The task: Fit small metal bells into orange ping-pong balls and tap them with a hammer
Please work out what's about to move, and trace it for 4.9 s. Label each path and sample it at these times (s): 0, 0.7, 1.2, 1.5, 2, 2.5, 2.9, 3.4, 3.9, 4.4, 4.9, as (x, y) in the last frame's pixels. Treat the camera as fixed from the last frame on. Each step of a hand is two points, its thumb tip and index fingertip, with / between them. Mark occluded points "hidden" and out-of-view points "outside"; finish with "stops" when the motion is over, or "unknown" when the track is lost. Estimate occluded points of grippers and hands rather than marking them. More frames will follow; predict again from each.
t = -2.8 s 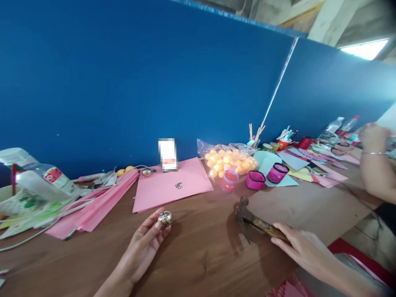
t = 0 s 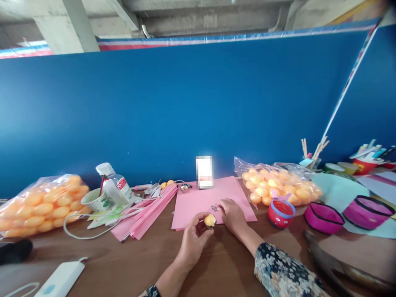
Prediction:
orange ping-pong ball with metal studs: (210, 220) (207, 219) (207, 218) (206, 218) (207, 220) (207, 219) (207, 219) (207, 219) (207, 219) (203, 213) (203, 214)
left hand: (213, 230)/(210, 215) (209, 224)/(205, 209) (208, 223)/(205, 209) (203, 219)/(203, 209) (204, 220)/(204, 210) (206, 221)/(204, 210) (206, 221)/(205, 210) (206, 221)/(205, 210) (206, 221)/(204, 210) (201, 217)/(200, 206) (203, 219)/(200, 206)
right hand: (221, 206)/(219, 209) (221, 205)/(220, 208) (220, 205)/(220, 209) (219, 206)/(218, 209) (221, 206)/(218, 208) (222, 207)/(218, 207) (222, 207)/(218, 208) (222, 206)/(218, 207) (221, 206)/(218, 208) (213, 207)/(211, 209) (209, 212)/(207, 214)

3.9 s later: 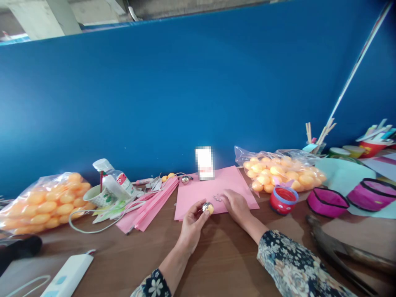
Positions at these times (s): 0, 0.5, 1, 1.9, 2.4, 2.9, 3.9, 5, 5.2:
right hand: (223, 196)/(220, 198) (214, 197)/(212, 199) (210, 203)/(209, 204) (210, 203)/(209, 207) stops

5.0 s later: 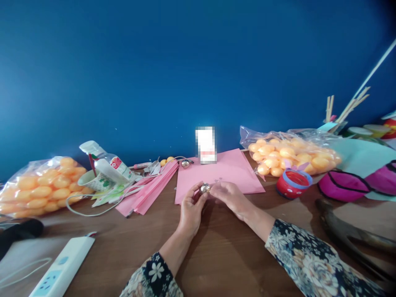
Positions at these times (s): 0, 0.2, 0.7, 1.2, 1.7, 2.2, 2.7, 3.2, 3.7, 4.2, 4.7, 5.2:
right hand: (211, 190)/(211, 193) (211, 190)/(212, 193) (211, 190)/(212, 194) (210, 191)/(211, 193) (211, 190)/(211, 192) (209, 189)/(210, 188) (209, 191)/(206, 185) (211, 188)/(208, 186) (209, 192)/(207, 184) stops

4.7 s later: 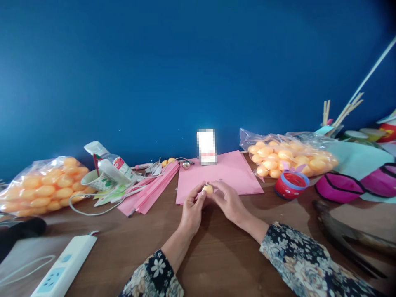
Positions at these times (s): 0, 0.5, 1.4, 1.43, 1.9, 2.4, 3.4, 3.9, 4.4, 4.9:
right hand: (210, 193)/(207, 184) (210, 194)/(208, 182) (211, 194)/(208, 182) (211, 194)/(208, 182) (212, 194)/(208, 182) (211, 194)/(208, 182) (213, 187)/(210, 181) (213, 187)/(208, 184) (211, 188)/(206, 183) (233, 172)/(230, 171)

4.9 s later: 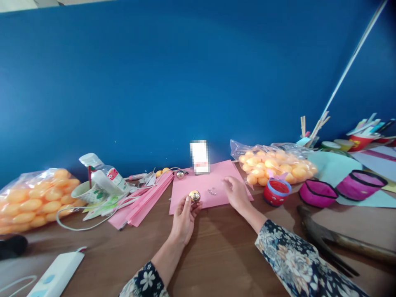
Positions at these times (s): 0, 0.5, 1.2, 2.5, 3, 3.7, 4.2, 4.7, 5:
left hand: (191, 198)/(193, 196) (191, 198)/(194, 196) (193, 199)/(194, 192) (193, 200)/(191, 192) (195, 200)/(192, 189) (197, 201)/(193, 191) stops
right hand: (225, 181)/(221, 180) (216, 190)/(216, 192) (217, 190)/(216, 192) (205, 198)/(204, 200) (204, 198)/(204, 200) (203, 199)/(203, 202) stops

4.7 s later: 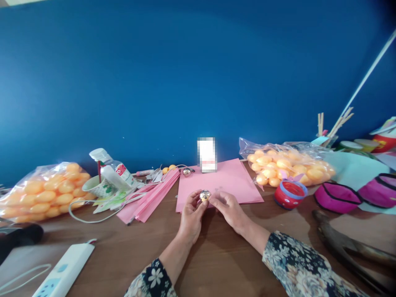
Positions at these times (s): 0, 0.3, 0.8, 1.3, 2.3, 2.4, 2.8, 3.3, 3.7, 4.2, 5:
right hand: (211, 198)/(209, 202) (211, 198)/(209, 202) (211, 199)/(209, 203) (211, 199)/(209, 204) (211, 199)/(208, 204) (211, 199)/(209, 203) (210, 199)/(210, 204) (210, 199)/(209, 203) (211, 198)/(212, 202) (210, 201)/(209, 194) (210, 201)/(209, 194)

